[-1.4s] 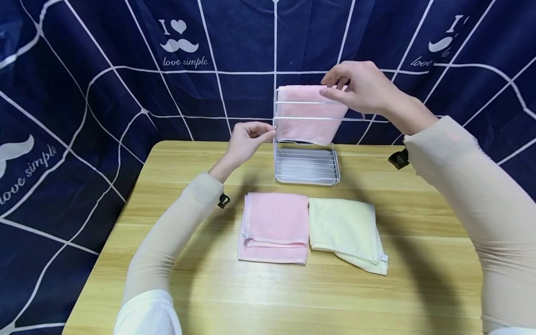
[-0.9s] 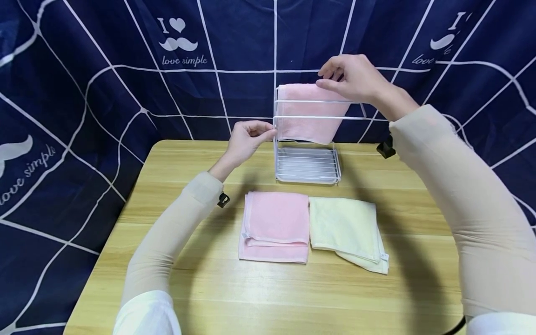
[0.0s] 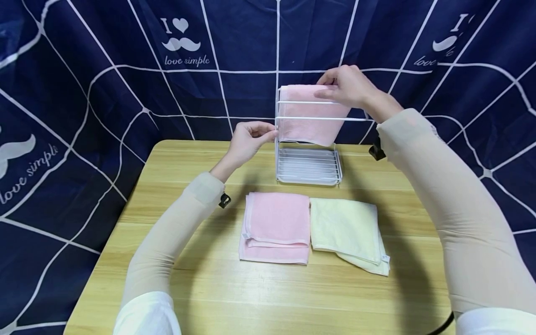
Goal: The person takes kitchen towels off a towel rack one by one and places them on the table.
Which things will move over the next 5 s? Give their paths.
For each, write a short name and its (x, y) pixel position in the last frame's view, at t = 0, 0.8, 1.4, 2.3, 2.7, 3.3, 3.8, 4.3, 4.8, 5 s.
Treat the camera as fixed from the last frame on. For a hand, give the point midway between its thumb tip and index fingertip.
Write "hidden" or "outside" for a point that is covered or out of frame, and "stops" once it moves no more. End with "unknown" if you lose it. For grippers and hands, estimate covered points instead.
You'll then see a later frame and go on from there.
pink kitchen towel: (312, 114) (312, 112) (313, 110) (324, 92) (329, 84) (342, 75) (362, 71) (383, 68) (411, 86) (418, 91)
right hand: (324, 89) (325, 87) (326, 83) (342, 64) (350, 58) (375, 48) (402, 42) (430, 34) (461, 40) (475, 50)

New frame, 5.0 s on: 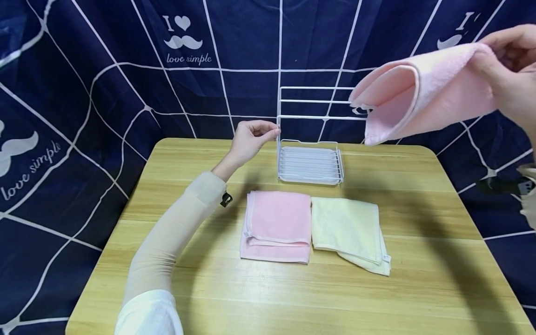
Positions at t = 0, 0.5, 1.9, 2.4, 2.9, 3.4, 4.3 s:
pink kitchen towel: (425, 90) (445, 114) (427, 180) (417, 184) (408, 193) (404, 196) (384, 186)
right hand: (484, 48) (498, 73) (448, 154) (436, 161) (427, 171) (420, 176) (401, 159)

